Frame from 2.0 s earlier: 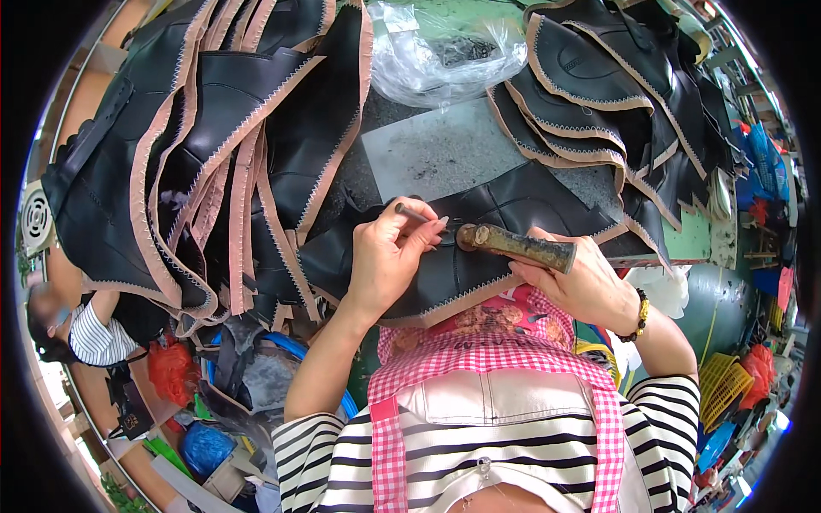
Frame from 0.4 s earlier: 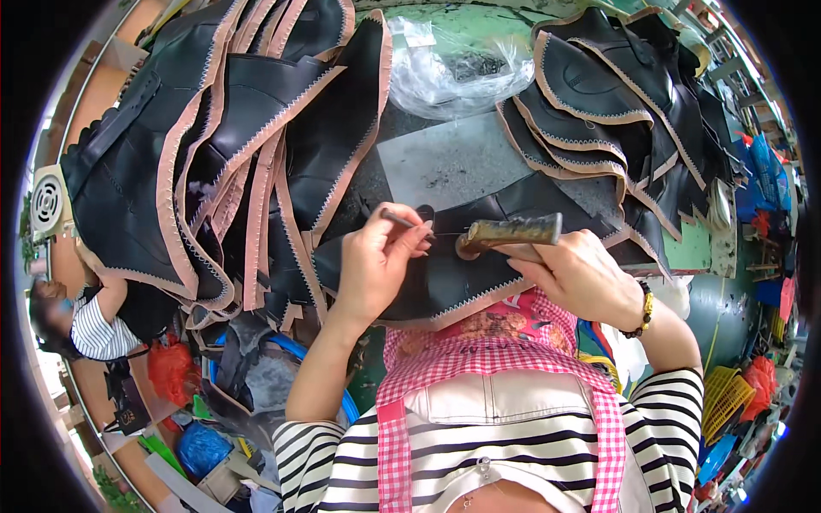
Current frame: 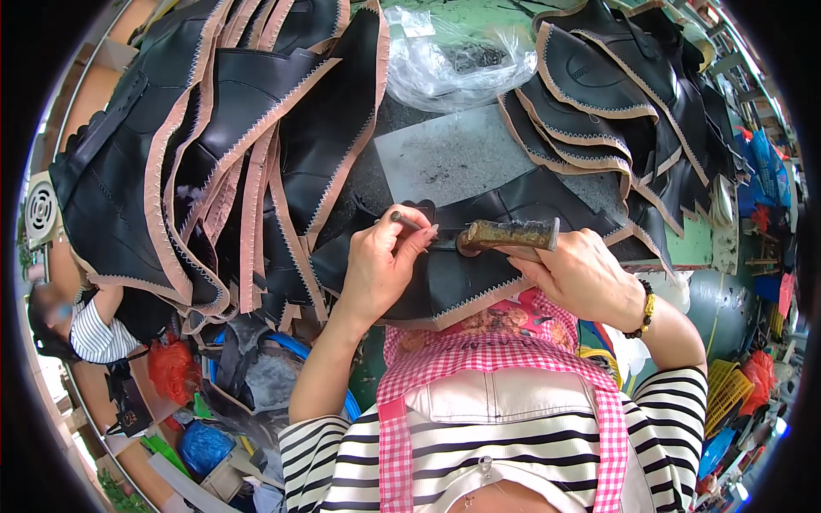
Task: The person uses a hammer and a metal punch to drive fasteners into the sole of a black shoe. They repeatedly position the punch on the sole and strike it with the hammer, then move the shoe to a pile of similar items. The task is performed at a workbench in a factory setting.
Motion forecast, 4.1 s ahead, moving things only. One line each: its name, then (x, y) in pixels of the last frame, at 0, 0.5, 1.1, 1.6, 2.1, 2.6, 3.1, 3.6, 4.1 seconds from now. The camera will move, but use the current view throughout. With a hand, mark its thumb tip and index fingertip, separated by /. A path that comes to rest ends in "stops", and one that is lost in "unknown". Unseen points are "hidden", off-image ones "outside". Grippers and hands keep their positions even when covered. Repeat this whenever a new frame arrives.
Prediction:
hammer: (513, 239) (513, 229) (537, 210) (640, 86) (633, 78) (611, 38) (502, 284) (508, 299) (570, 234)
metal punch: (408, 223) (409, 229) (410, 236) (405, 230) (222, 174) hidden (364, 177) (316, 241) (468, 252)
black shoe upper with tan trim: (455, 256) (457, 260) (461, 257) (498, 239) (64, 153) (118, 165) stops
black shoe upper with tan trim: (603, 71) (603, 71) (603, 71) (603, 71) (603, 71) (597, 67) (518, 189) (484, 241) (500, 240)
left hand: (431, 228)/(425, 225) (431, 239)/(430, 227) (432, 238)/(428, 233) (402, 246)/(394, 239) unknown
right hand: (515, 264)/(527, 241) (527, 252)/(514, 230) (534, 251)/(530, 219) (618, 138)/(638, 134) (621, 115)/(647, 102) (624, 51)/(630, 47) (538, 264)/(536, 242) (516, 315)/(515, 272) (572, 262)/(562, 234)

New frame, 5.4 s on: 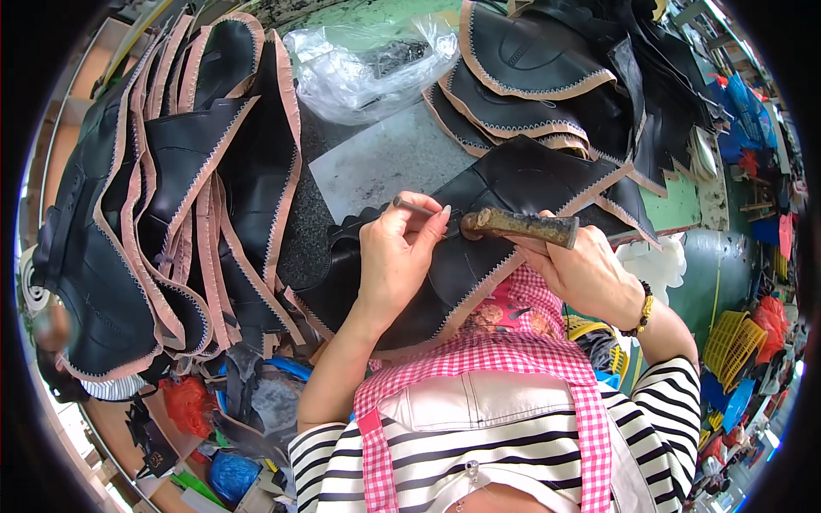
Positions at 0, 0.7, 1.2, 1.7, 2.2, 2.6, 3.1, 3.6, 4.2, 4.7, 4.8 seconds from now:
hammer: (520, 230) (546, 187) (582, 221) (506, 222) (515, 207) (508, 209) (516, 184) (581, 42) (629, 42) (442, 290) (456, 274)
metal punch: (416, 209) (415, 204) (405, 210) (395, 217) (399, 219) (394, 210) (421, 230) hidden hidden (45, 226) hidden
black shoe upper with tan trim: (462, 250) (455, 254) (461, 261) (452, 255) (451, 259) (453, 250) (465, 257) (479, 239) (114, 219) (97, 231) (90, 248)
black shoe upper with tan trim: (545, 54) (545, 54) (545, 54) (545, 54) (545, 54) (545, 54) (545, 54) (529, 50) (536, 22) (399, 268) (401, 270)
left hand: (444, 213)/(437, 213) (441, 209)/(439, 209) (447, 216)/(446, 212) (423, 222)/(415, 220) (426, 222)/(420, 224) (419, 220)/(413, 220) (420, 234)/(420, 234) (402, 284)/(391, 277) (80, 219)/(76, 226) (47, 225)/(49, 229) (46, 224)/(47, 220)
right hand: (524, 251)/(525, 230) (543, 230)/(558, 213) (564, 238)/(551, 205) (516, 252)/(525, 228) (529, 243)/(531, 217) (522, 247)/(538, 226) (529, 238)/(538, 211) (583, 82)/(590, 55) (622, 78)/(621, 63) (470, 306)/(452, 259) (469, 313)/(443, 253)

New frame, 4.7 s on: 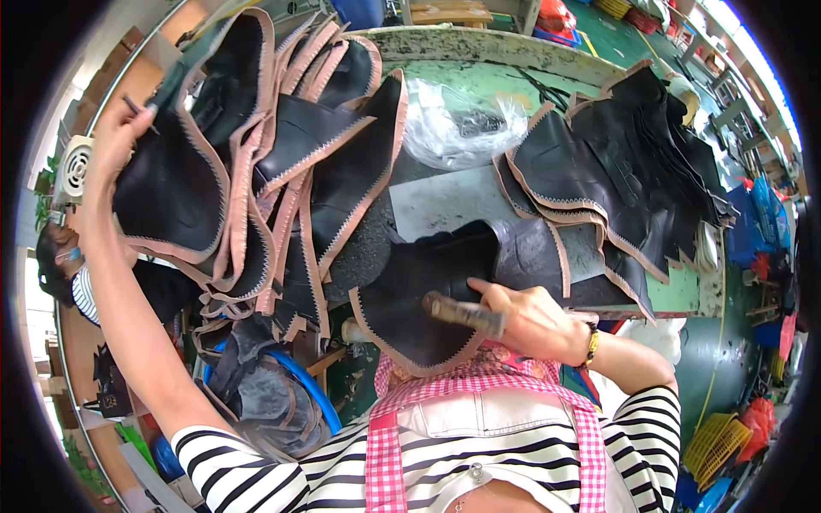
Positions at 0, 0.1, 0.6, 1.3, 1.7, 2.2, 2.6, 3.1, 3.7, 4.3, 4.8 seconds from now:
hammer: (472, 315) (489, 302) (550, 204) (512, 254) (525, 251) (533, 212) (526, 229) (485, 246) (486, 241) (487, 228) (523, 244)
metal punch: (139, 113) (112, 93) (440, 219) (429, 242) (430, 242) (433, 243) (422, 233) (404, 232) (396, 252) (395, 254) (398, 264)
black shoe upper with tan trim: (449, 282) (454, 281) (468, 266) (483, 267) (479, 262) (483, 268) (479, 260) (472, 250) (472, 255) (471, 263) (477, 236)
left hand: (142, 113)/(139, 119) (159, 105)/(156, 105) (448, 249)/(434, 248) (448, 249)/(444, 247) (450, 253)/(447, 248) (451, 249)/(448, 248) (440, 239)/(437, 239) (417, 235)/(415, 233) (410, 253)/(410, 252) (413, 256)/(410, 259) (414, 259)/(419, 254)
right hand: (490, 335)/(487, 291) (490, 338)/(484, 282) (558, 231)/(564, 191) (515, 279)/(503, 255) (521, 277)/(502, 248) (532, 249)/(525, 229) (525, 261)/(519, 239) (495, 271)/(511, 260) (494, 266)/(505, 249) (489, 256)/(498, 239) (493, 262)/(487, 244)

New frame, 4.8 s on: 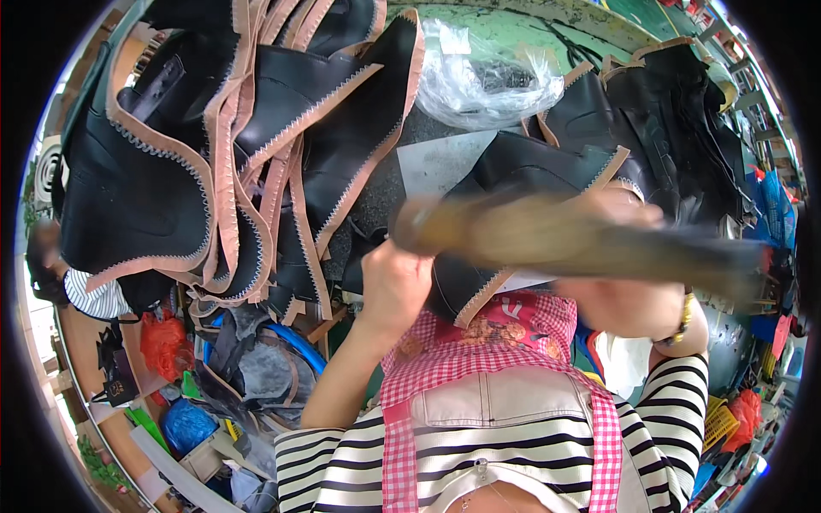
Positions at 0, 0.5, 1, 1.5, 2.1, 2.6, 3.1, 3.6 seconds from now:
hammer: (571, 241) (664, 126) (682, 124) (446, 342) (523, 297) (580, 243) (584, 248) (581, 238)
metal punch: (406, 245) (413, 265) hidden hidden hidden (482, 200) (497, 207) (494, 203)
black shoe upper with tan trim: (494, 205) (493, 213) (162, 137) (156, 134) (186, 92) (145, 111) stops
black shoe upper with tan trim: (593, 122) (593, 122) (628, 120) (524, 257) (489, 254) (506, 261) (518, 262) (514, 260)
left hand: (424, 238)/(429, 232) (419, 291)/(413, 285) (93, 111)/(91, 116) (142, 18)/(144, 18) outside (504, 209)/(498, 210) (519, 220)/(514, 217) (515, 215)/(512, 215)
right hand: (534, 262)/(526, 236) (631, 179)/(658, 164) (679, 156)/(681, 144) (481, 332)/(485, 316) (504, 339)/(496, 306) (581, 272)/(569, 241) (581, 275)/(574, 249) (581, 271)/(588, 253)

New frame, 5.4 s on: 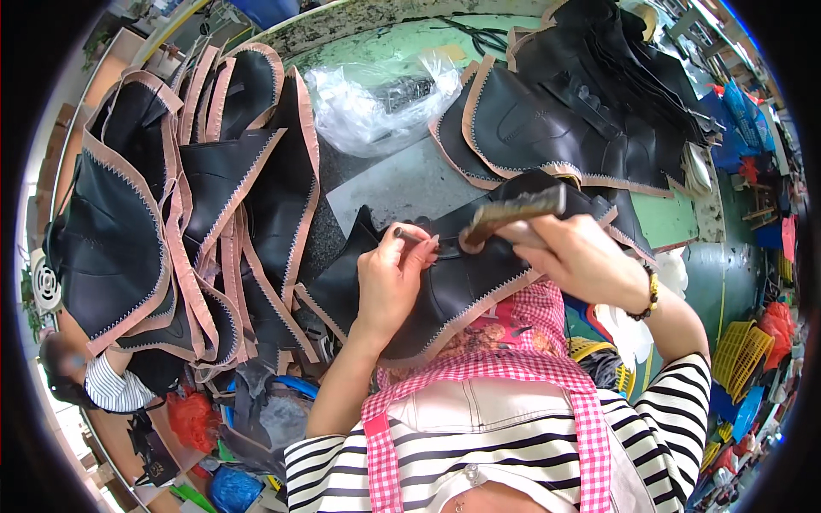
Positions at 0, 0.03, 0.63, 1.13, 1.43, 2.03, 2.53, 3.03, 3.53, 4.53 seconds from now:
hammer: (516, 214) (520, 205) (596, 91) (557, 116) (602, 78) (476, 340) (548, 242) (609, 254) (591, 181) (533, 236)
metal punch: (409, 236) (411, 236) (408, 252) (404, 244) (402, 240) (397, 230) (454, 214) (456, 215) (457, 216) (436, 226)
black shoe upper with tan trim: (449, 276) (449, 276) (469, 262) (55, 251) (125, 226) (106, 261) stops
black shoe upper with tan trim: (552, 128) (552, 128) (552, 128) (532, 121) (549, 101) (478, 269) (486, 266) (482, 271) (483, 264) (474, 270)
left hand: (428, 239)/(424, 239) (430, 240)/(425, 239) (396, 275)/(387, 267) unknown
right hand: (528, 256)/(522, 235) (532, 247)/(524, 225) (571, 154)/(594, 139) (543, 169)/(557, 140) (600, 117)/(607, 110) (483, 354)/(470, 325) (553, 270)/(533, 240) (577, 252)/(577, 234) (582, 233)/(585, 215) (540, 264)/(558, 252)

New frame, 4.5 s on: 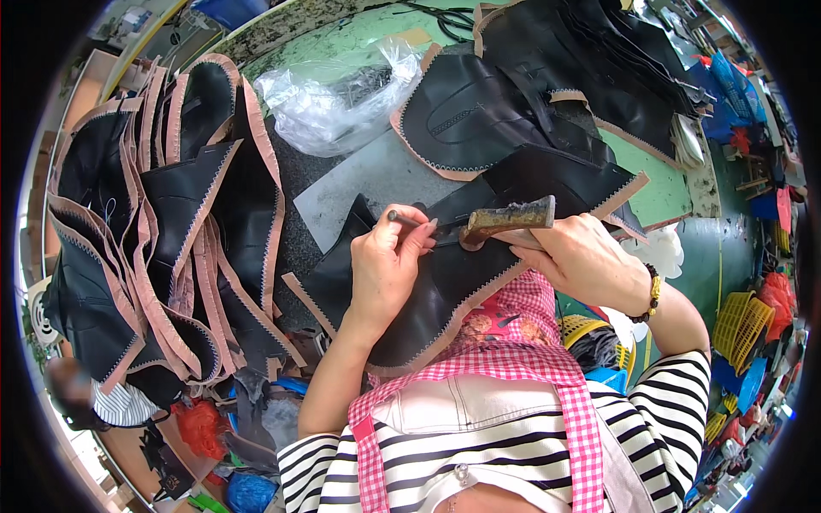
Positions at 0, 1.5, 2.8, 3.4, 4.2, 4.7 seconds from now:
hammer: (509, 223) (539, 79) (520, 221) (518, 218) (516, 168) (483, 213)
metal punch: (405, 221) (421, 371) (406, 200) (417, 204) (431, 210) (382, 223)
black shoe upper with tan trim: (449, 263) (470, 285) (97, 335) stops
black shoe upper with tan trim: (481, 118) (475, 121) (445, 251) (445, 254) (450, 255) (437, 260)
left hand: (428, 223)/(424, 222) (373, 377)/(362, 368) (431, 208)/(425, 210) (435, 215)/(432, 218) (436, 212)/(434, 209) (405, 223)/(401, 222)
right hand: (519, 253)/(538, 238) (529, 157)/(543, 106) (525, 259)/(502, 230) (529, 231)/(520, 197) (530, 220)/(548, 200) (498, 249)/(518, 231)

